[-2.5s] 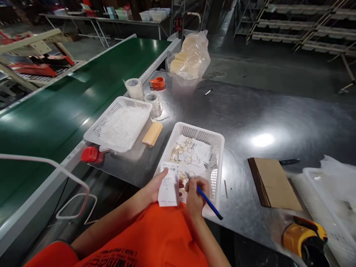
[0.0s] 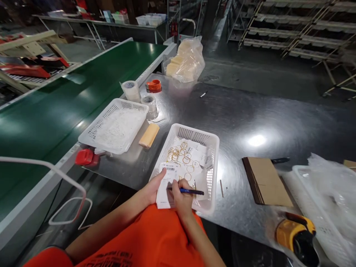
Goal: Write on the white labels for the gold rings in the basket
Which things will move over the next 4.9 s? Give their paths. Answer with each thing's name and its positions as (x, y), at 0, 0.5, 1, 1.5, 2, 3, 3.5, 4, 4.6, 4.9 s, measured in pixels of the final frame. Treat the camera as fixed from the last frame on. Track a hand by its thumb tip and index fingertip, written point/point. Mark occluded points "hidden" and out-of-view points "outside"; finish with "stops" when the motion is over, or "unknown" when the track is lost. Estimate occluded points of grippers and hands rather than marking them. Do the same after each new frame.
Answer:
blue pen: (186, 191) (185, 190) (185, 190) (185, 191) (186, 192) (215, 190) (187, 198) (188, 196) (191, 193) (190, 201)
stack of white labels: (166, 186) (166, 186) (165, 186) (165, 187) (165, 187) (162, 182) (166, 189) (167, 200) (168, 186) (168, 186)
white barcode label: hidden hidden hidden hidden hidden (189, 200) (176, 176) (169, 199) (170, 184) (169, 185)
left hand: (168, 169)/(178, 174) (167, 169)/(178, 174) (168, 169)/(179, 174) (167, 170)/(178, 176) (167, 170)/(179, 176) (161, 167)/(171, 172) (166, 166)/(178, 173) (177, 175)/(184, 186) (171, 170)/(183, 176) (170, 169)/(184, 176)
right hand: (175, 180)/(179, 194) (175, 181)/(180, 193) (174, 181)/(180, 193) (175, 182)/(180, 193) (175, 182)/(180, 195) (212, 189)/(219, 180) (192, 189)/(187, 188) (181, 186)/(179, 192) (181, 184)/(177, 192) (175, 186)/(180, 201)

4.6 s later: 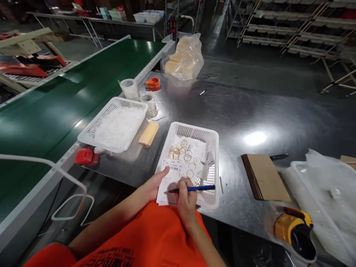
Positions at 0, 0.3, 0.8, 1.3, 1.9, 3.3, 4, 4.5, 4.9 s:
blue pen: (191, 189) (191, 198) (187, 192) (187, 191) (187, 190) (201, 174) (175, 201) (202, 194) (189, 191)
white barcode label: hidden hidden hidden hidden hidden (189, 167) (174, 176) (170, 178) (171, 180)
left hand: (172, 168)/(183, 173) (170, 167)/(184, 173) (171, 169)/(182, 174) (171, 169)/(182, 175) (170, 169)/(181, 175) (163, 166)/(172, 172) (166, 161)/(184, 168) (170, 165)/(182, 171) (172, 166)/(184, 171)
right hand: (181, 181)/(177, 189) (175, 183)/(180, 198) (176, 181)/(180, 196) (176, 182)/(181, 196) (176, 181)/(181, 195) (196, 173)/(195, 173) (169, 192)/(164, 194) (193, 178)/(187, 172) (176, 180)/(183, 194)

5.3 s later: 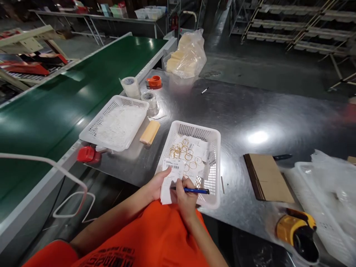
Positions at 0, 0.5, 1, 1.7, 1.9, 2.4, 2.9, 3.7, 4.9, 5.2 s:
blue pen: (190, 190) (189, 189) (189, 190) (188, 190) (188, 190) (200, 173) (196, 173) (176, 177) (190, 188) (187, 190)
stack of white labels: (170, 182) (170, 182) (170, 182) (170, 182) (170, 183) (160, 177) (162, 179) (167, 192) (168, 182) (168, 183)
white barcode label: (171, 180) (171, 180) (171, 181) (171, 181) (171, 181) (160, 177) (162, 179) hidden hidden hidden
white barcode label: hidden hidden hidden hidden hidden hidden hidden (172, 193) (170, 181) (169, 181)
left hand: (173, 168)/(183, 172) (172, 168)/(182, 172) (173, 169)/(183, 172) (173, 170)/(182, 173) (172, 170)/(182, 174) (162, 166)/(170, 169) (163, 167)/(171, 170) (172, 162)/(184, 168) (172, 167)/(183, 175) (172, 168)/(184, 174)
right hand: (179, 179)/(183, 193) (178, 180)/(183, 193) (178, 180)/(183, 193) (178, 181)/(183, 193) (178, 181)/(182, 193) (198, 169)/(198, 169) (197, 175)/(195, 173) (172, 174)/(169, 173) (176, 179)/(178, 187) (172, 181)/(179, 194)

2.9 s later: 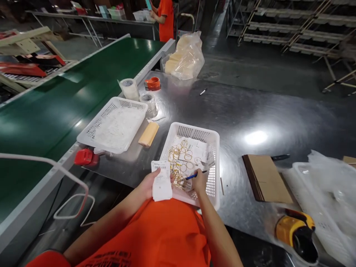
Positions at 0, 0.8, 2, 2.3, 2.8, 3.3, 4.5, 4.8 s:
blue pen: (196, 175) (176, 180) (189, 190) (186, 193) (185, 194) (185, 193) (184, 193) (203, 186)
stack of white labels: (161, 181) (167, 194) (167, 185) (168, 185) (167, 185) (168, 186) (168, 186) (166, 184)
white barcode label: hidden (171, 196) (169, 183) (169, 184) (169, 184) (169, 185) (169, 184) (166, 183)
left hand: (162, 169)/(170, 172) (172, 164)/(183, 170) (171, 169)/(183, 177) (171, 170)/(183, 176) (171, 170)/(182, 176) (171, 171)/(182, 175) (170, 172)/(181, 177) (164, 169)/(176, 176)
right hand: (196, 177)/(194, 175) (172, 176)/(169, 175) (176, 182)/(177, 189) (171, 184)/(179, 197) (174, 184)/(180, 197) (174, 185)/(181, 197) (172, 186)/(178, 198) (197, 171)/(192, 168)

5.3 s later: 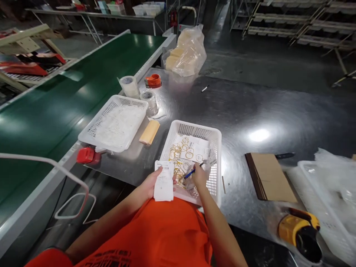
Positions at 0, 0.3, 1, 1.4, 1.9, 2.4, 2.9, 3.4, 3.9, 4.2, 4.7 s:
blue pen: (194, 171) (213, 176) (182, 189) (208, 191) (191, 193) (189, 192) (188, 191) (188, 191) (188, 191) (188, 192) (195, 168)
white barcode label: hidden (196, 169) (169, 175) (170, 177) (171, 180) (170, 180) (169, 181) (170, 181) (169, 182) (168, 181) (165, 180)
left hand: (163, 167)/(173, 173) (165, 166)/(174, 173) (168, 163)/(179, 169) (170, 166)/(182, 170) (173, 169)/(183, 172) (171, 170)/(181, 173) (171, 170)/(181, 174) (171, 170)/(180, 174) (172, 171)/(180, 173) (171, 171)/(181, 175) (166, 169)/(174, 172)
right hand: (196, 171)/(194, 168) (210, 174)/(211, 173) (178, 184)/(182, 188) (199, 178)/(189, 178) (177, 181)/(182, 195) (177, 180)/(181, 193) (177, 182)/(181, 194) (177, 182)/(182, 194) (177, 183)/(183, 195) (176, 183)/(182, 195) (198, 166)/(198, 163)

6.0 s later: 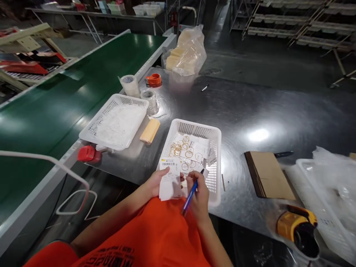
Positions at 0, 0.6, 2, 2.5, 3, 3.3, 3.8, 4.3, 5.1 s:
blue pen: (192, 192) (189, 190) (186, 187) (187, 187) (197, 169) (198, 170) (203, 179) (192, 183) (198, 180)
stack of white labels: (170, 179) (170, 181) (169, 182) (169, 182) (164, 177) (165, 178) (168, 179) (161, 164) (167, 180)
white label with yellow mark: (170, 178) (170, 180) (170, 181) (170, 181) (164, 177) (165, 178) (168, 178) (161, 160) hidden
white label with yellow mark: hidden hidden hidden hidden hidden hidden (188, 174) (181, 167) (174, 179)
left hand: (171, 167)/(180, 172) (173, 170)/(181, 171) (173, 171)/(180, 172) (173, 172)/(180, 173) (167, 168)/(174, 172) (167, 168)/(175, 171) (170, 163)/(179, 168) (169, 166)/(169, 158) (173, 172)/(179, 170)
right hand: (187, 178)/(185, 173) (175, 179)/(182, 193) (177, 178)/(182, 190) (177, 179)/(183, 191) (196, 167)/(195, 164) (198, 170)/(197, 168) (198, 174)/(204, 177) (188, 181)/(186, 172) (186, 182)/(185, 169)

